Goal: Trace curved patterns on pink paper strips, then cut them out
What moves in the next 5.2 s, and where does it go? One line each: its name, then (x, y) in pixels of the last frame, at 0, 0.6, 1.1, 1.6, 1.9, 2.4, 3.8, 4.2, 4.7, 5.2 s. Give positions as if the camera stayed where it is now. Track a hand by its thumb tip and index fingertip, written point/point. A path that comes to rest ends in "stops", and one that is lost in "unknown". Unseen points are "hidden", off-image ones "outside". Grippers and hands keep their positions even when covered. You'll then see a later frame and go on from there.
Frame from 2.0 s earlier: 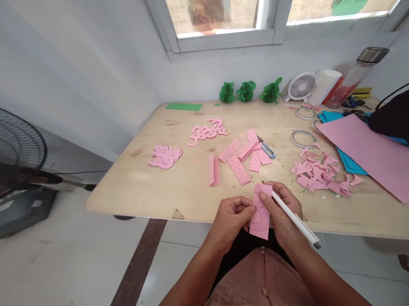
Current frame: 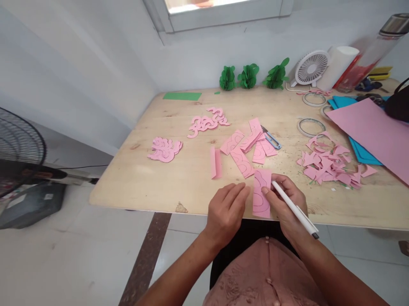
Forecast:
white pen: (295, 209) (292, 203) (292, 202) (289, 205) (298, 204) (298, 205) (265, 213) stops
pink paper strip with curved template: (262, 194) (258, 193) (258, 194) (258, 194) (256, 183) (256, 185) (251, 184) stops
left hand: (242, 200)/(251, 191) (245, 205)/(256, 202) (245, 207)/(260, 204) (249, 204)/(257, 202) (252, 188)/(255, 189) (254, 187)/(249, 192) (241, 189)/(250, 187) (244, 192)/(249, 190) (243, 191)/(250, 189) (245, 189)/(248, 188)
right hand: (261, 189)/(267, 179) (257, 186)/(261, 178) (257, 186)/(260, 181) (259, 186)/(263, 177) (273, 182)/(276, 173) (273, 182)/(275, 174) (262, 195)/(251, 188) (260, 196)/(251, 189) stops

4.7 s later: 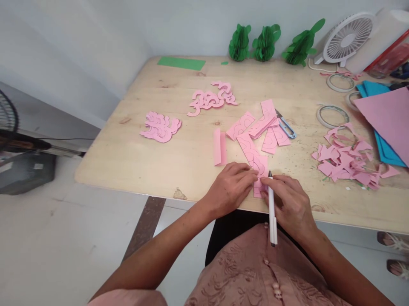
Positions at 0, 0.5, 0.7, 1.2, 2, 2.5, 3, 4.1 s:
white pen: (272, 210) (271, 209) (271, 210) (270, 210) (271, 211) (270, 213) (279, 219) (279, 220)
right hand: (269, 192)/(259, 181) (268, 191)/(258, 182) (267, 191)/(258, 182) (266, 191)/(257, 182) (264, 190)/(261, 184) (263, 192)/(259, 184) (270, 197)/(267, 188) (271, 196)/(265, 188)

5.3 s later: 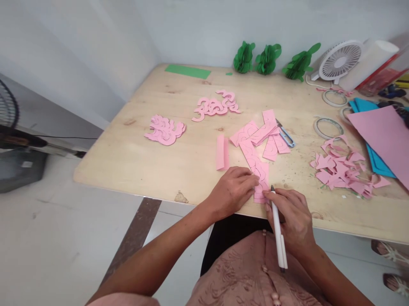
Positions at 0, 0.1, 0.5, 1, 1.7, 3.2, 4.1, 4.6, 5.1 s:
white pen: (278, 229) (278, 229) (278, 228) (277, 228) (278, 228) (278, 230) (280, 230) (280, 231) (294, 230)

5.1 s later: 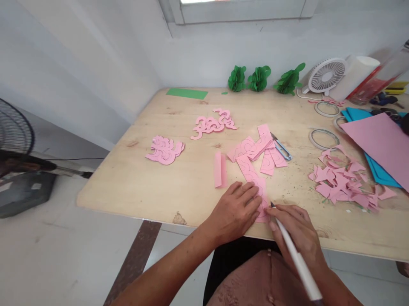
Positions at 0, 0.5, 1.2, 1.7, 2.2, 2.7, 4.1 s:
white pen: (296, 253) (291, 184) (283, 175) (282, 177) (285, 181) (287, 185) (294, 196)
right hand: (274, 223)/(266, 214) (266, 179)/(264, 179) (260, 174)/(261, 178) (260, 176)/(260, 180) (261, 179)/(260, 181) (264, 180)/(263, 183) (268, 188)/(267, 191)

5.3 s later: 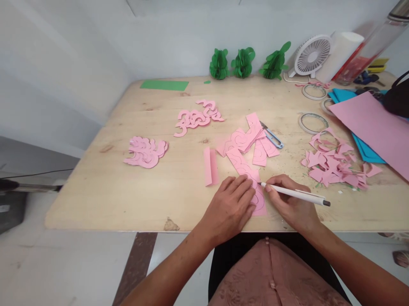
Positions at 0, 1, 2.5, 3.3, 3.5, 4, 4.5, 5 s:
white pen: (295, 194) (294, 198) (292, 190) (301, 201) (301, 202) (303, 205) (304, 208) (311, 209)
right hand: (268, 185)/(266, 189) (267, 191)/(266, 195) (266, 190)/(267, 196) (274, 197)/(273, 201) (275, 197)/(273, 201) (276, 199)/(275, 204) (278, 201)/(276, 206) (280, 202)/(279, 205)

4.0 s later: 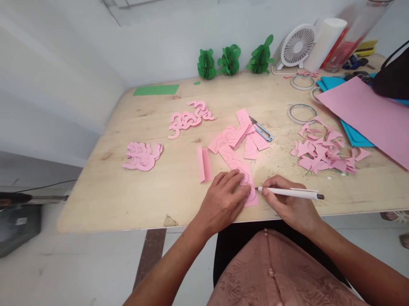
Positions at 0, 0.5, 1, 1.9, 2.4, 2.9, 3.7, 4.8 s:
white pen: (289, 192) (291, 195) (297, 195) (287, 221) (287, 220) (286, 220) (292, 213) (282, 216)
right hand: (264, 189)/(264, 193) (266, 191)/(265, 195) (268, 191)/(268, 194) (263, 201)/(252, 192) (264, 201)/(254, 193) (263, 201)/(253, 193) (259, 205)/(255, 204) (254, 207)/(249, 208)

